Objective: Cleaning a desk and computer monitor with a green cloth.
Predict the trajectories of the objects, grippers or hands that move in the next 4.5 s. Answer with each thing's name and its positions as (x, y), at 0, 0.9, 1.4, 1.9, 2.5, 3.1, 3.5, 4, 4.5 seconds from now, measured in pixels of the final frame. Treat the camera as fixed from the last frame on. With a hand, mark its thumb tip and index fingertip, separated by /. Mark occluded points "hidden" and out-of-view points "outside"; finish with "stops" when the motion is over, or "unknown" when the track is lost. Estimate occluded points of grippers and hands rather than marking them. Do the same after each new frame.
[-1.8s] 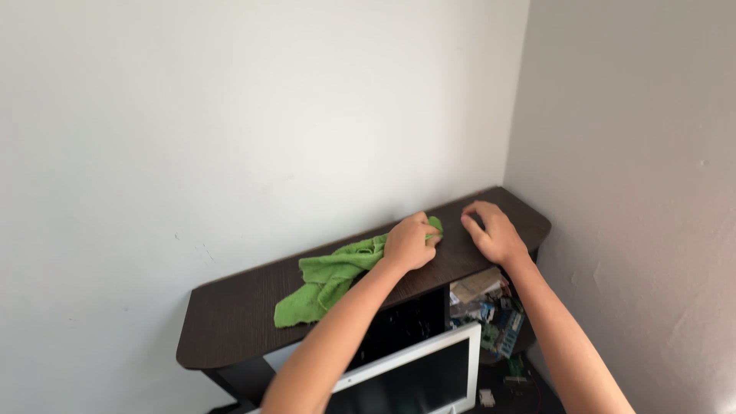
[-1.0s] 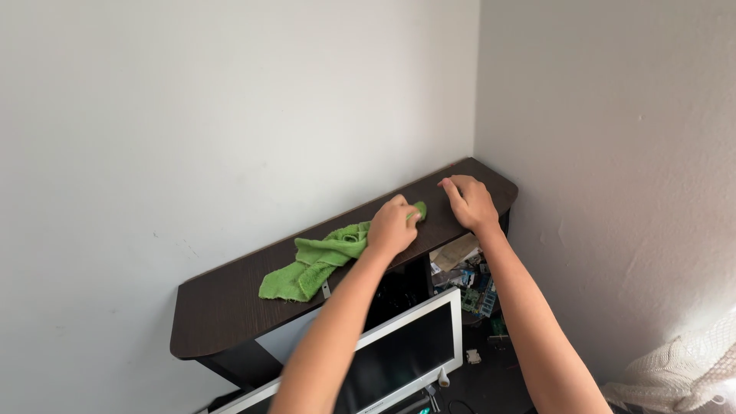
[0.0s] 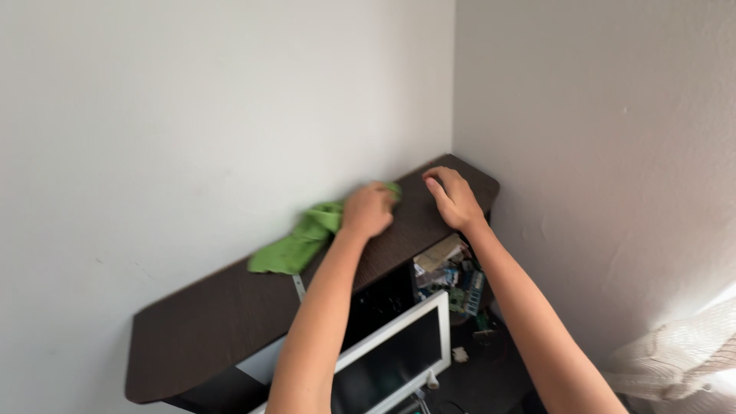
green cloth: (313, 233) (320, 226) (334, 238) (328, 236) (347, 236) (341, 233) (340, 229) (339, 232) (348, 220)
left hand: (405, 215)/(411, 214) (421, 216)/(417, 199) (436, 213)/(420, 186) (435, 212)/(425, 186) (449, 215)/(439, 197) (425, 242)/(424, 222) (439, 198)/(415, 180) (404, 227)/(425, 226) (424, 195)/(431, 178)
right hand: (432, 182)/(429, 177) (425, 185)/(422, 180) (461, 170)/(464, 169) (463, 167)/(472, 163) (464, 172)/(467, 168) (459, 165)/(458, 170) (447, 180)/(447, 180) (449, 178)/(447, 174) (461, 170)/(461, 164)

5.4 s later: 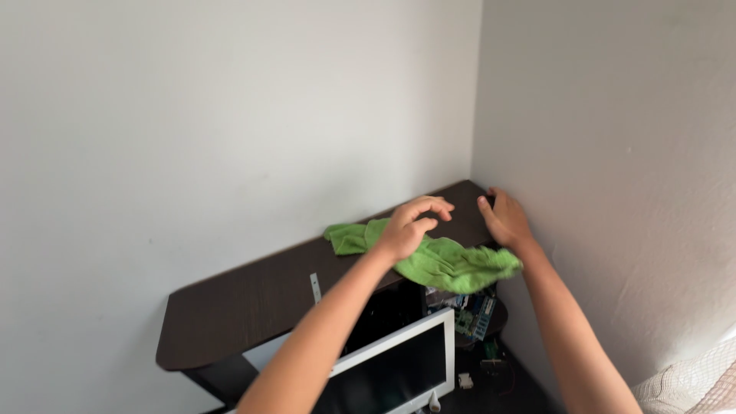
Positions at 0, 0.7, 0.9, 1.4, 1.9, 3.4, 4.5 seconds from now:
green cloth: (437, 260) (424, 241) (438, 219) (521, 214) (475, 218) (375, 252) outside
left hand: (434, 225)/(442, 225) (377, 243)/(367, 239) (372, 233)/(359, 232) (384, 227)/(372, 223) (380, 223)/(370, 220) (358, 259)/(350, 255) outside
right hand: (480, 197)/(493, 189) (397, 279)/(393, 242) (419, 229)/(417, 205) (486, 191)/(510, 170) (463, 217)/(456, 194) (367, 227)/(367, 240) outside

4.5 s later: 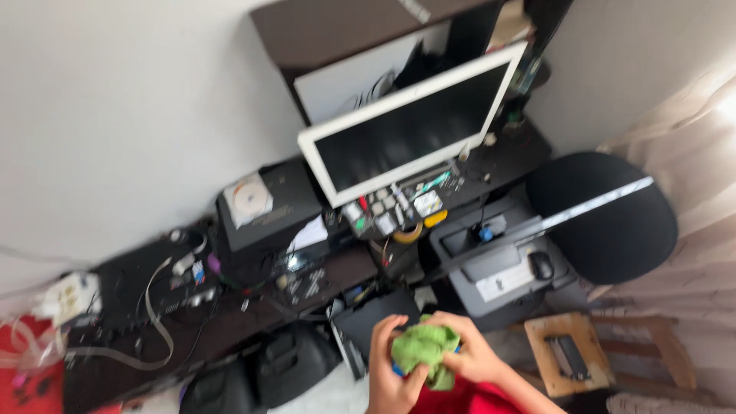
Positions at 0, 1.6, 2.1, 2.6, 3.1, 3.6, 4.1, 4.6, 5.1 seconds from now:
green cloth: (423, 348) (504, 374) (470, 330) (355, 316) (288, 194) (259, 68) (260, 58) (269, 75) (260, 64)
left hand: (429, 358)/(402, 320) (498, 379)/(507, 351) (470, 357)/(445, 323) (383, 313)/(351, 288) (308, 199)/(273, 199) (262, 74)/(253, 61) (260, 67)/(266, 54) (272, 76)/(276, 68) (279, 61)/(262, 63)

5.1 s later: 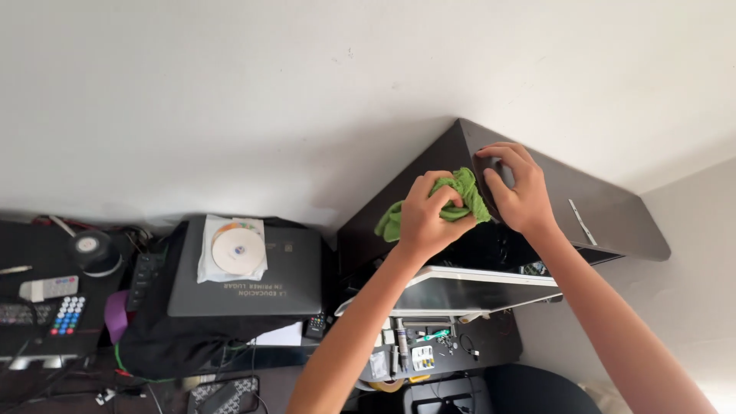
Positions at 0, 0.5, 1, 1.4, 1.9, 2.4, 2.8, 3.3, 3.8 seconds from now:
green cloth: (446, 199) (430, 202) (445, 173) (435, 184) (409, 217) (361, 232) (369, 233) (362, 234) (378, 235)
left hand: (470, 214)/(455, 205) (460, 219)/(438, 205) (453, 148)/(450, 140) (445, 181)/(442, 159) (421, 221)/(418, 198) (383, 223)/(376, 211) (380, 226)/(371, 216) (374, 225)/(360, 222) (384, 222)/(378, 210)
right hand: (491, 171)/(484, 153) (489, 165)/(480, 149) (485, 171)/(478, 153) (485, 173)/(478, 154) (521, 170)/(509, 154) (519, 165)/(507, 148) (519, 151)/(506, 140) (529, 150)/(518, 133) (534, 155)/(524, 138)

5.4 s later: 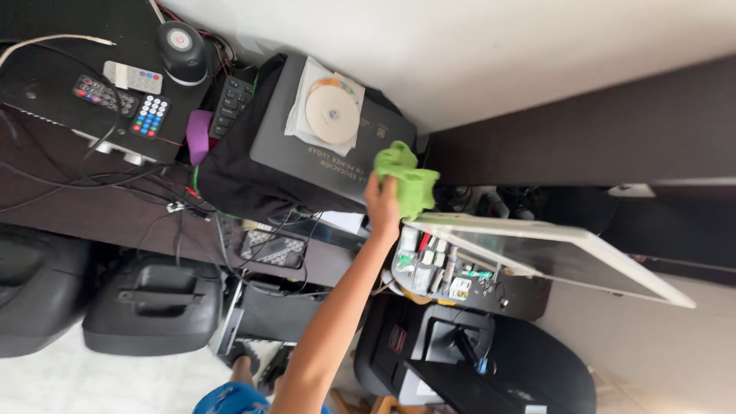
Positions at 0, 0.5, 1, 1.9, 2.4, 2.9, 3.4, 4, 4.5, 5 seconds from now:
green cloth: (405, 181) (383, 322) (371, 358) (681, 191) (656, 163) (683, 200) (689, 205) (616, 213) (593, 189) (544, 174)
left hand: (394, 179)/(396, 169) (359, 300)/(376, 288) (349, 333)/(364, 325) outside (660, 56)/(640, 37) (653, 67)/(632, 41) (655, 72)/(659, 36) (628, 252)/(665, 243) (601, 177)/(602, 169) (570, 151)/(569, 124)

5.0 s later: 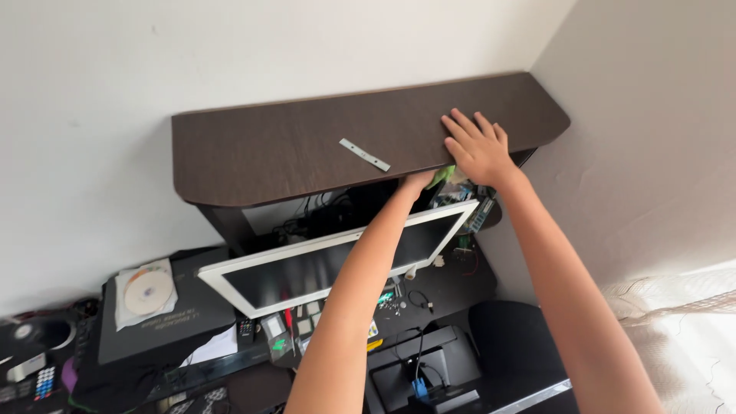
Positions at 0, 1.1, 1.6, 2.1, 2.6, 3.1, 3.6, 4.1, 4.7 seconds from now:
green cloth: (443, 176) (429, 190) (414, 191) (408, 241) (425, 220) (437, 202) (320, 209) (318, 212) (320, 228)
left hand: (440, 147)/(424, 130) (412, 159)/(407, 159) (425, 206)/(425, 187) (389, 251)/(416, 195) (442, 281)/(445, 226) (454, 314)/(447, 262) (451, 309)/(436, 253) (456, 323)/(441, 269) (467, 336)/(451, 282)
right hand: (450, 137)/(447, 113) (455, 143)/(454, 120) (421, 214)/(435, 179) (419, 240)/(412, 233) (407, 226)/(411, 201) (383, 234)/(393, 206) (272, 265)/(274, 227) (264, 268)/(257, 254) (268, 291)/(265, 264)

